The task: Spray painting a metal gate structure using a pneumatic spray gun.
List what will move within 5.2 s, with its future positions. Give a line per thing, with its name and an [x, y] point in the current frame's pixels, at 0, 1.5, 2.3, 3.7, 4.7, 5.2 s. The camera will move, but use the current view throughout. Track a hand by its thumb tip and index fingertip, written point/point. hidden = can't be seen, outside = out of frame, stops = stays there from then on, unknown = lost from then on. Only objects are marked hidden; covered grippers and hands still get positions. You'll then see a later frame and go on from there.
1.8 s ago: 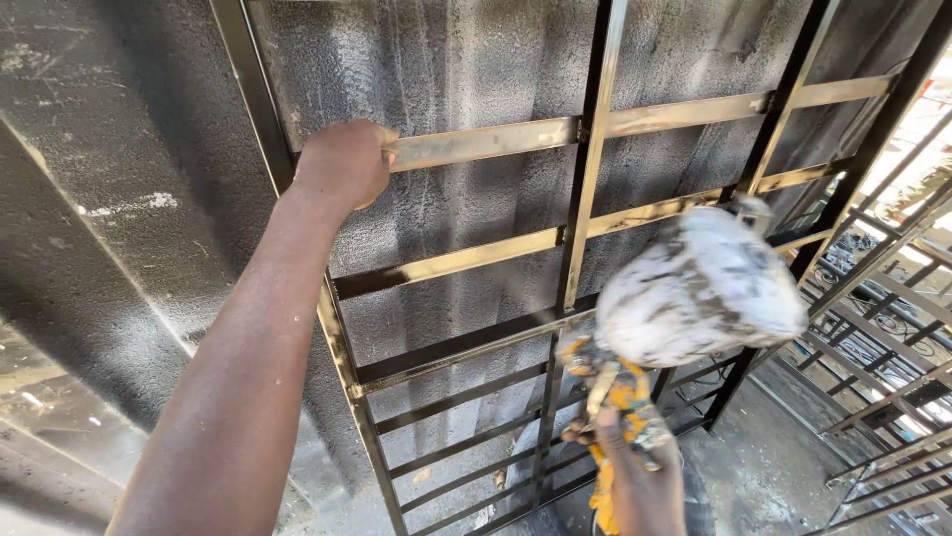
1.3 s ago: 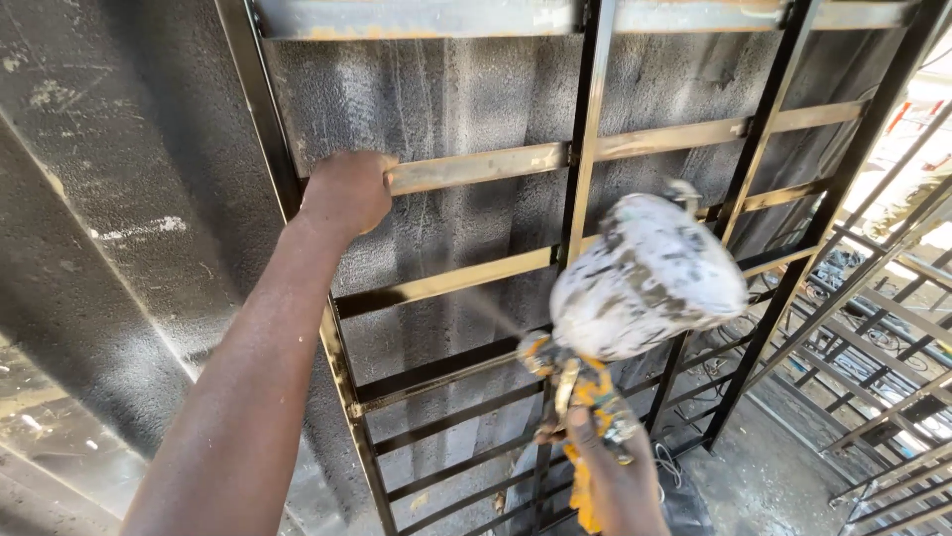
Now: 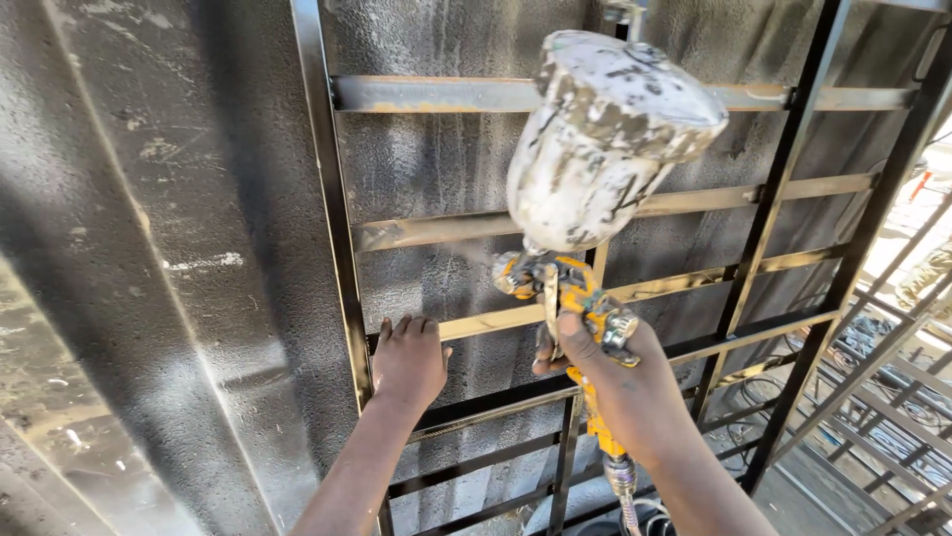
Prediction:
orange spray gun with white paint cup and air hose: [567, 278] [552, 353] [692, 322] [610, 319] [929, 241] [844, 254]
left hand: [448, 352]/[431, 325] [445, 352]/[430, 322] [449, 354]/[431, 320] [472, 346]/[443, 314] [559, 329]/[541, 301] [559, 331]/[538, 293]
right hand: [567, 320]/[545, 327] [558, 392]/[557, 356] [683, 359]/[660, 352] [609, 358]/[583, 330] [914, 262]/[889, 276] [843, 278]/[812, 275]

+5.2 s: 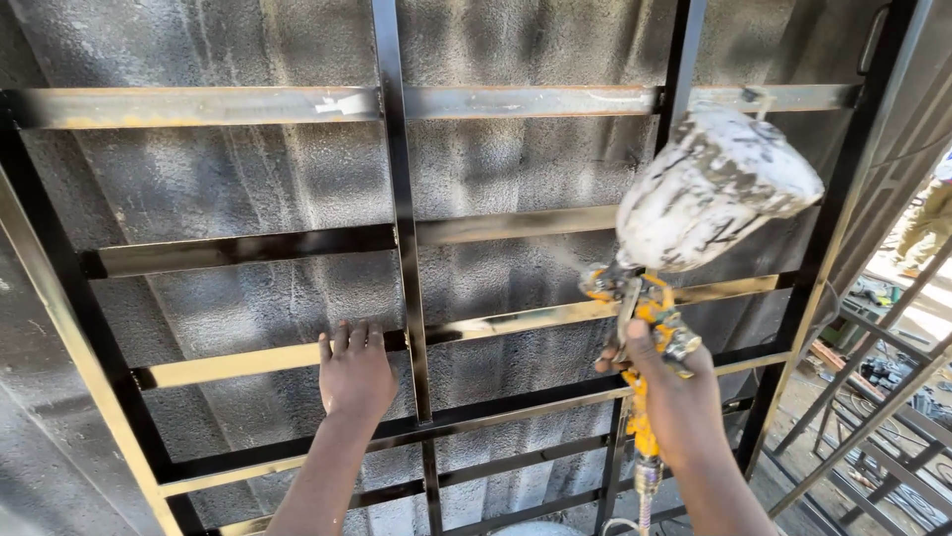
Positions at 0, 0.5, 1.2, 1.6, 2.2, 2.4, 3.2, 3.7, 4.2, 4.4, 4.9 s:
orange spray gun with white paint cup and air hose: [644, 292] [595, 309] [748, 318] [627, 339] [664, 307] [744, 269] [786, 261] outside [909, 210] [872, 209] [928, 236]
left hand: [392, 366]/[374, 321] [391, 365]/[376, 322] [394, 366]/[378, 322] [390, 366]/[378, 323] [391, 366]/[375, 322] [399, 358]/[380, 326] [526, 349]/[503, 307] [582, 339]/[538, 299] [574, 336]/[535, 300] stops
right hand: [633, 324]/[616, 316] [593, 348]/[570, 336] [734, 344]/[715, 360] [614, 373]/[592, 362] [654, 345]/[637, 334] [716, 295]/[701, 313] [777, 284]/[756, 300] outside [918, 228]/[899, 249] [877, 234]/[849, 251] [929, 258]/[893, 272]

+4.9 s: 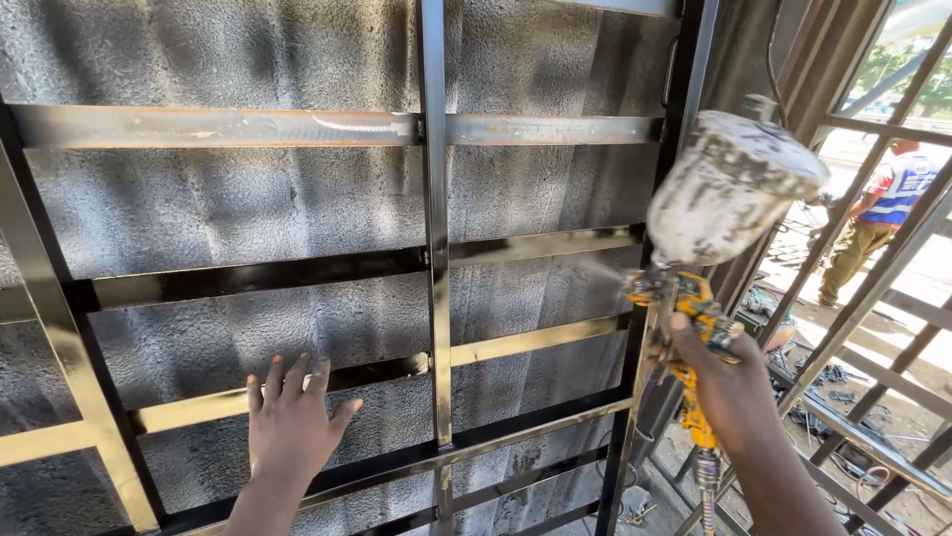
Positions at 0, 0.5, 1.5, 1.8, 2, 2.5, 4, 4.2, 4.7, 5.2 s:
orange spray gun with white paint cup and air hose: [683, 292] [736, 316] [738, 308] [813, 199] [823, 161] [744, 132] [746, 180] [673, 188] [677, 186] [775, 188]
right hand: [678, 319]/[659, 330] [722, 337]/[707, 351] [722, 318]/[723, 354] [787, 223]/[765, 235] [806, 180]/[818, 207] [733, 150]/[751, 167] [732, 201]/[712, 210] [668, 215]/[649, 229] [668, 215]/[650, 219] [758, 200]/[769, 218]

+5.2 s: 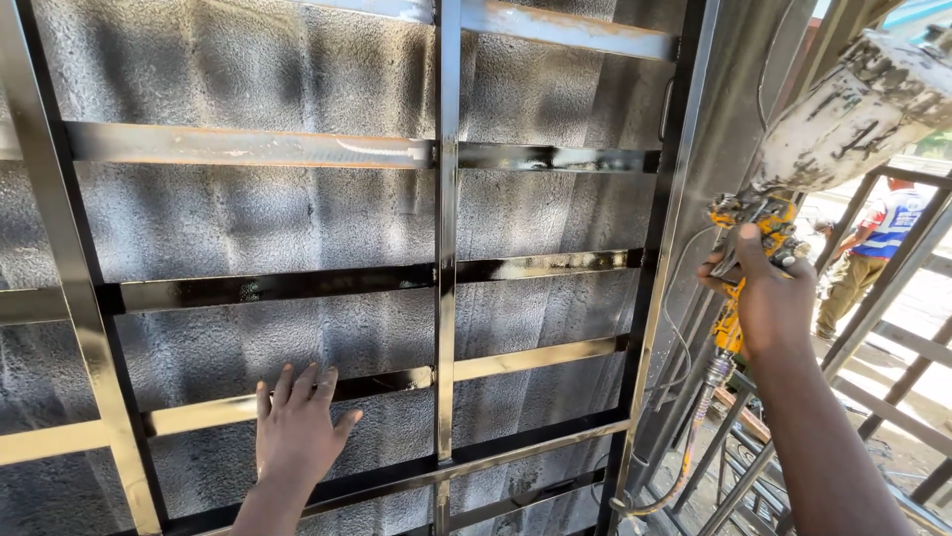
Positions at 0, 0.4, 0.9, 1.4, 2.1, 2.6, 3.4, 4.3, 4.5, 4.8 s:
orange spray gun with white paint cup and air hose: [762, 216] [617, 181] [286, 127] [76, 114] [364, 195] [112, 215] [343, 252] [259, 265] [256, 237] [9, 200]
left hand: [359, 413]/[330, 369] [361, 415]/[332, 364] [269, 447]/[241, 386] [271, 448]/[247, 385] [276, 458]/[244, 388] [269, 457]/[243, 387] [245, 458]/[231, 393] outside outside outside
right hand: [745, 226]/[757, 244] [605, 205]/[598, 209] [271, 160]/[292, 170] [63, 163]/[107, 187] [344, 225]/[357, 246] [85, 271]/[132, 273] [321, 282]/[339, 288] [248, 314]/[258, 314] [224, 279]/[299, 300] outside/[60, 268]

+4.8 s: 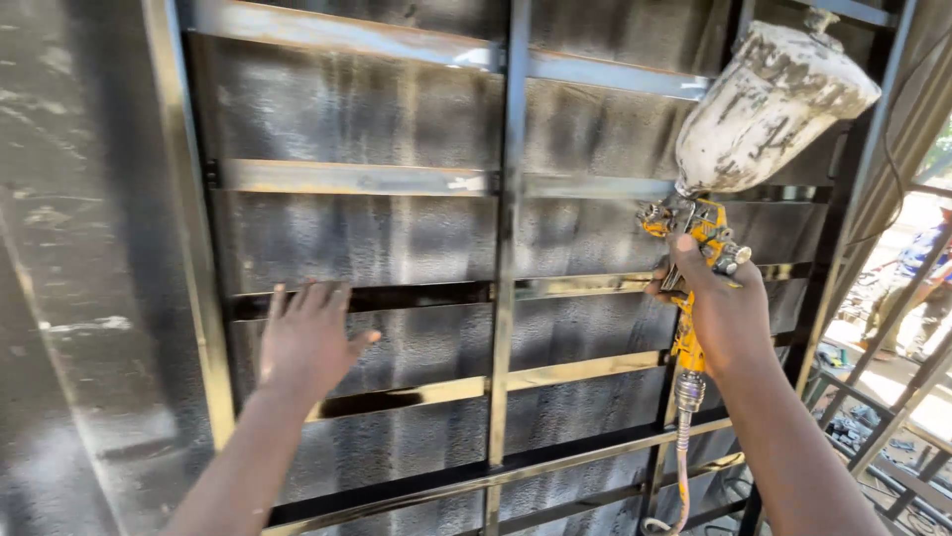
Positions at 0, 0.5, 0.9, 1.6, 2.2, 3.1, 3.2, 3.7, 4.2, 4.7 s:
orange spray gun with white paint cup and air hose: [696, 222] [442, 175] [327, 182] [555, 244] [368, 248] [587, 42] [571, 12] outside outside [604, 20]
right hand: [686, 246]/[674, 258] [421, 204]/[462, 217] [312, 218]/[332, 230] [538, 270]/[549, 287] [359, 296]/[357, 299] [565, 55]/[566, 85] [548, 20]/[550, 52] outside outside [576, 29]/[579, 65]

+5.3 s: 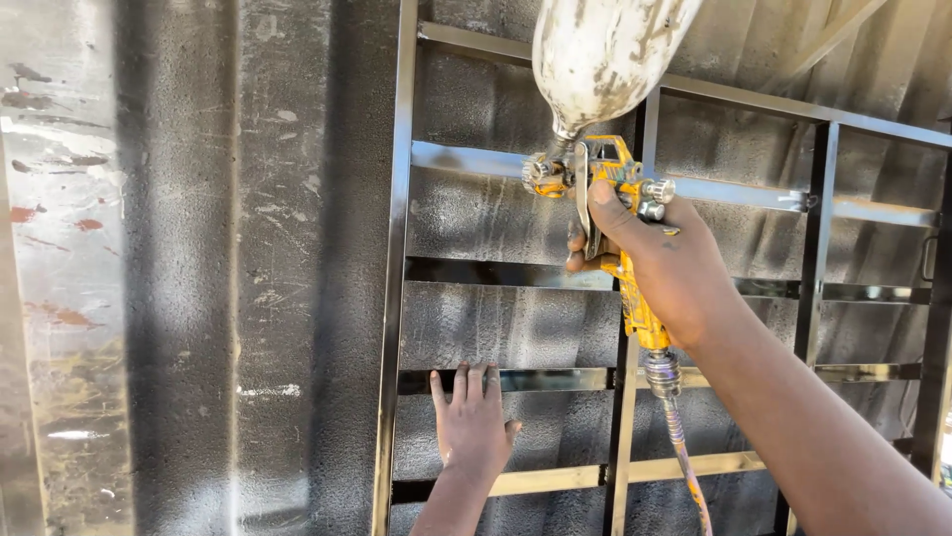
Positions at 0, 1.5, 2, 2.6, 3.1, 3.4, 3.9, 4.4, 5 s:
orange spray gun with white paint cup and air hose: [597, 165] outside outside [907, 184] [948, 200] outside outside outside outside
left hand: [521, 425]/[494, 363] [586, 398]/[570, 362] [584, 396]/[569, 365] [586, 396]/[569, 361] [589, 398]/[572, 363] [624, 384]/[603, 351] [747, 396]/[723, 358] [759, 394]/[710, 365] [736, 392]/[701, 363]
right hand: [598, 190]/[583, 207] outside outside [912, 194]/[870, 205] outside/[939, 220] outside outside outside outside

